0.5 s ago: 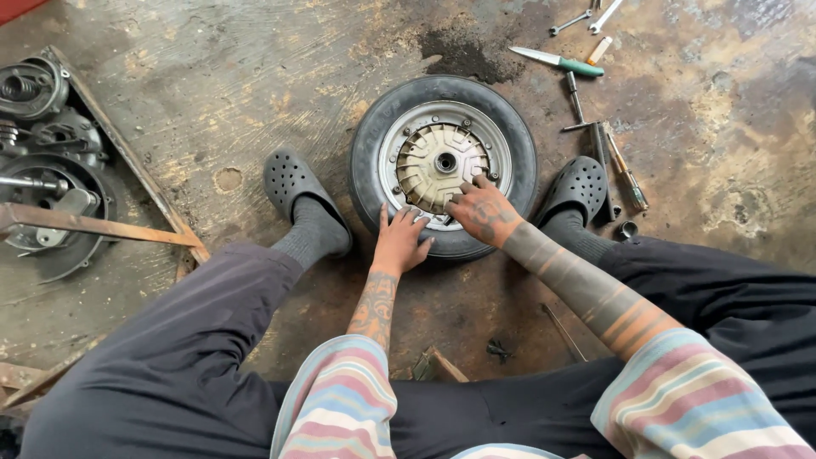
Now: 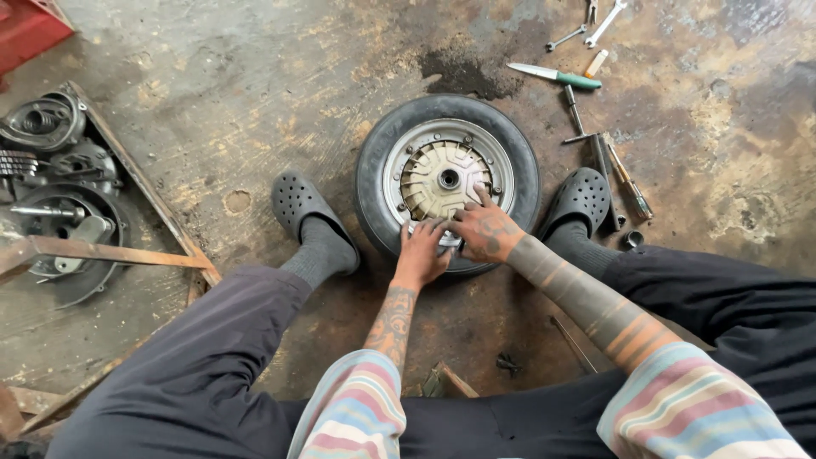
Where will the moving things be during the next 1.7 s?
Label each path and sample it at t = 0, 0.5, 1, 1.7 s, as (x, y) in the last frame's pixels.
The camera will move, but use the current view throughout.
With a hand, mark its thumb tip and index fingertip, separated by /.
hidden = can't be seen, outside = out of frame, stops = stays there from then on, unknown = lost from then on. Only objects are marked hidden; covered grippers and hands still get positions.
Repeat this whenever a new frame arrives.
small metal wrench: (447, 235) (450, 236) (443, 221) (439, 213)
right hand: (458, 253)/(454, 226) (457, 247)/(466, 225) (458, 217)/(469, 218) (440, 218)/(460, 230)

